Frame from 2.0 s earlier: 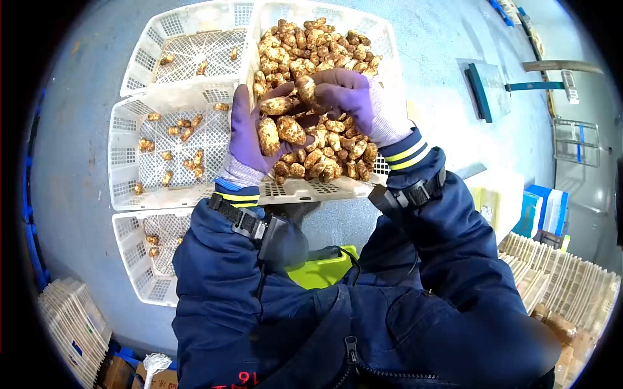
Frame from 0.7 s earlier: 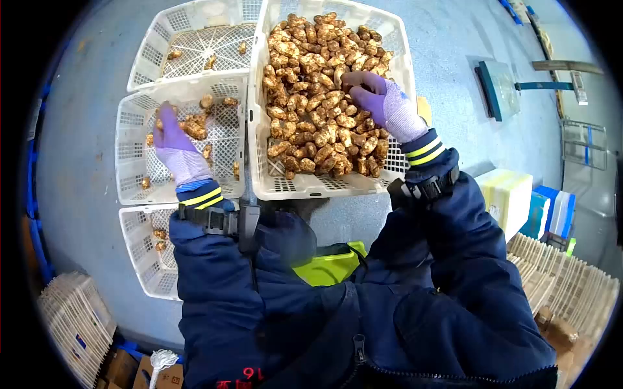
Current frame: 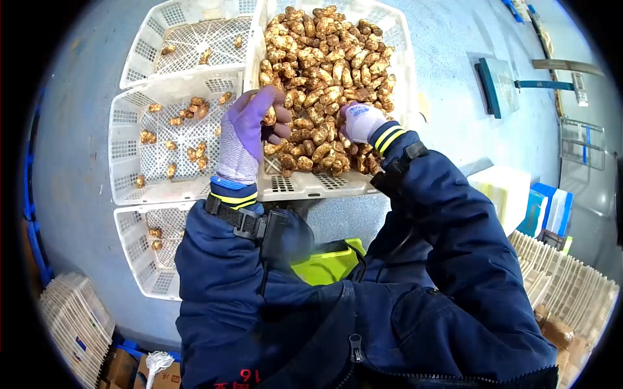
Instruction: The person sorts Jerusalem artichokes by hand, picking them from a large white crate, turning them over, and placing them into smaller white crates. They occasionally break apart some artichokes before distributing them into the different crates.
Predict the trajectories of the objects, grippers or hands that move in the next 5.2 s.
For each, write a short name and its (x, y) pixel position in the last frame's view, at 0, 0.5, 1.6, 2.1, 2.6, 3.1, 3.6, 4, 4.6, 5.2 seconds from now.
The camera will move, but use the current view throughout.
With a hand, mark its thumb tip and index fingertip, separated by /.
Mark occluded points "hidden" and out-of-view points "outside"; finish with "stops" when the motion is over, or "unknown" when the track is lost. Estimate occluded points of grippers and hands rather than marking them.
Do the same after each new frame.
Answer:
slender brown artichoke: (269, 115) (298, 100) hidden hidden hidden hidden hidden hidden hidden hidden
small tan artichoke: hidden hidden (276, 133) (283, 123) (282, 131) (273, 132) (271, 132) (269, 133) (267, 133) (275, 142)
oblong mottled artichoke: hidden hidden (290, 116) (299, 110) (292, 110) hidden hidden hidden (278, 119) (287, 136)
left hand: (271, 93)/(282, 93) (310, 113)/(314, 107) (283, 102)/(295, 93) (256, 83)/(303, 85) (286, 107)/(299, 91) (280, 108)/(287, 95) (275, 99)/(281, 94) (273, 101)/(277, 92) (279, 111)/(285, 86) (289, 108)/(299, 100)
right hand: (345, 127)/(346, 119) (334, 85)/(332, 85) (374, 151)/(368, 139) (379, 143)/(375, 137) (332, 80)/(329, 68) (350, 107)/(344, 98) (339, 98)/(346, 83) (350, 118)/(349, 107) (338, 123)/(341, 113) (342, 117)/(346, 113)

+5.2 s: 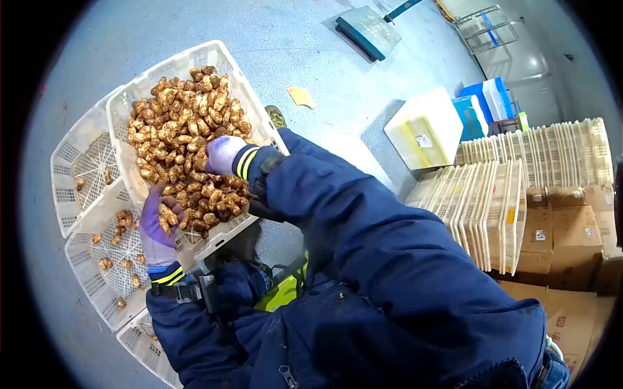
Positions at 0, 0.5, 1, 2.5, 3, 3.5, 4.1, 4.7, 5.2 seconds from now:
oblong mottled artichoke: (168, 214) (162, 194) hidden hidden (169, 207) hidden hidden hidden hidden
bulbous artichoke: hidden hidden hidden (204, 177) (188, 187) (133, 221) (137, 230) stops
small pale artichoke: hidden hidden hidden hidden hidden hidden (154, 206) (158, 211) (169, 217)
left hand: (156, 195)/(162, 182) (150, 195)/(157, 185) (163, 181)/(166, 173) (183, 198)/(181, 181) (153, 191)/(160, 171) (107, 214)/(94, 209) (140, 189)/(152, 182) (150, 196)/(152, 186) (159, 195)/(163, 181)
right hand: (206, 167)/(212, 160) (204, 93)/(209, 77) (195, 144)/(189, 124) (178, 161)/(165, 158) (206, 135)/(210, 124) (218, 163)/(210, 157) (220, 147)/(217, 133) (227, 123)/(220, 116) (218, 126)/(219, 119)

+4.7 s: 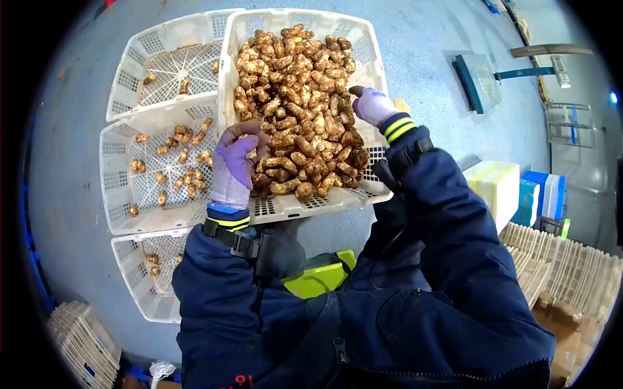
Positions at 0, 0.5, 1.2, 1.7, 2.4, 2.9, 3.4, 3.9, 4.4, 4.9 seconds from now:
small pale artichoke: (250, 153) (258, 165) (266, 160) (260, 147) (186, 159) hidden hidden hidden hidden hidden
large knobby artichoke: hidden hidden hidden hidden hidden hidden hidden hidden (339, 133) (327, 137)
left hand: (251, 133)/(254, 124) (263, 138)/(268, 125) (265, 129)/(280, 123) (287, 144)/(278, 108) (168, 150)/(178, 138) (164, 143)/(187, 133) (244, 125)/(262, 123) (210, 120)/(244, 115) (281, 144)/(292, 136) (279, 140)/(289, 135)
right hand: (351, 105)/(345, 94) (341, 103)/(342, 96) (317, 129)/(317, 119) (320, 138)/(320, 122) (329, 130)/(324, 104) (332, 129)/(318, 108) (350, 111)/(344, 102) (347, 145)/(349, 135) (351, 131)/(344, 120) (333, 140)/(333, 128)

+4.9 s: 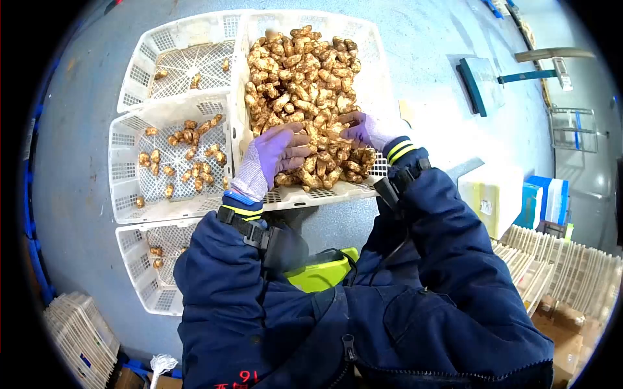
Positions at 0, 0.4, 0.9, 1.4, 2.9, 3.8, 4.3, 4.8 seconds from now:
large knobby artichoke: (333, 131) (304, 126) (299, 112) (294, 118) (297, 126) (303, 115) (285, 120) (284, 130)
left hand: (289, 129)/(298, 126) (293, 136)/(296, 114) (291, 133)/(293, 109) (284, 121)/(290, 107) (297, 136)/(298, 103) (249, 107)/(276, 107) (283, 128)/(286, 105) (276, 119)/(289, 105)
right hand: (339, 134)/(339, 124) (333, 118)/(321, 89) (317, 122)/(314, 98) (317, 136)/(306, 106) (318, 132)/(305, 132) (311, 132)/(308, 138) (324, 135)/(317, 132) (350, 151)/(333, 130)

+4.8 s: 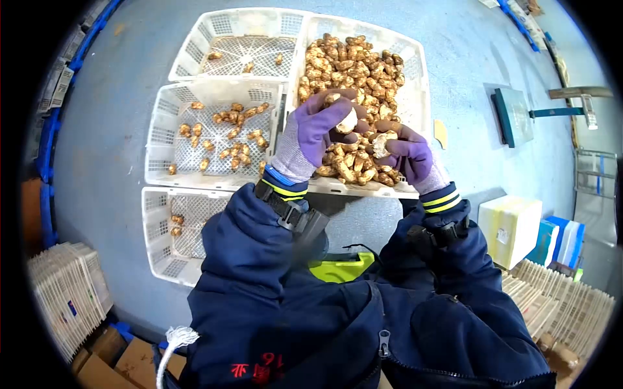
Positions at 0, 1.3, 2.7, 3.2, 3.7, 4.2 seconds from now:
large knobby artichoke: (342, 115) (265, 103) (212, 215) stops
broken artichoke piece: (383, 145) (412, 129) hidden hidden hidden hidden
long dark-tipped artichoke: hidden hidden hidden hidden (331, 115) (320, 105)
curved thick artichoke: hidden hidden hidden hidden (388, 54) (379, 71)
left hand: (340, 101)/(349, 94) (284, 83)/(295, 89) (345, 117)/(339, 108) (337, 107)/(341, 108) (340, 115)/(342, 116) (336, 106)/(340, 101)
right hand: (393, 144)/(379, 126) (411, 137)/(406, 130) (354, 92)/(350, 90) (364, 86)/(372, 81) (386, 59)/(390, 48) (383, 76)/(381, 71)

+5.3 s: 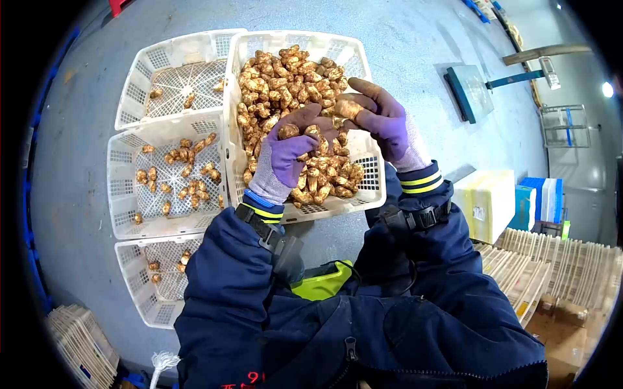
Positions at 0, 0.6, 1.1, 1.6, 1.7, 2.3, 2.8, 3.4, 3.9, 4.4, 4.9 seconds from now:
long dark-tipped artichoke: (289, 132) (287, 132) (278, 133) (279, 135) (283, 134) (258, 132) (193, 100) (176, 99) stops
curved thick artichoke: (349, 110) (327, 119) (334, 120) (352, 126) (355, 124) (262, 62) hidden hidden hidden hidden hidden
left hand: (313, 144)/(319, 113) (322, 143)/(325, 125) (304, 132)/(300, 114) (301, 148)/(304, 112) (303, 152)/(307, 115) (277, 136)/(277, 115) (170, 99)/(187, 92) (232, 90)/(245, 85) (298, 134)/(308, 136) (293, 137)/(295, 135) (293, 137)/(298, 142)
right hand: (363, 119)/(350, 85) (343, 124)/(334, 93) (345, 127)/(333, 98) (366, 131)/(340, 95) (368, 132)/(341, 98) (298, 72)/(294, 57) (336, 141)/(328, 129) (365, 115)/(360, 105) (308, 89)/(311, 78) (301, 151)/(308, 136) (314, 110)/(310, 101)

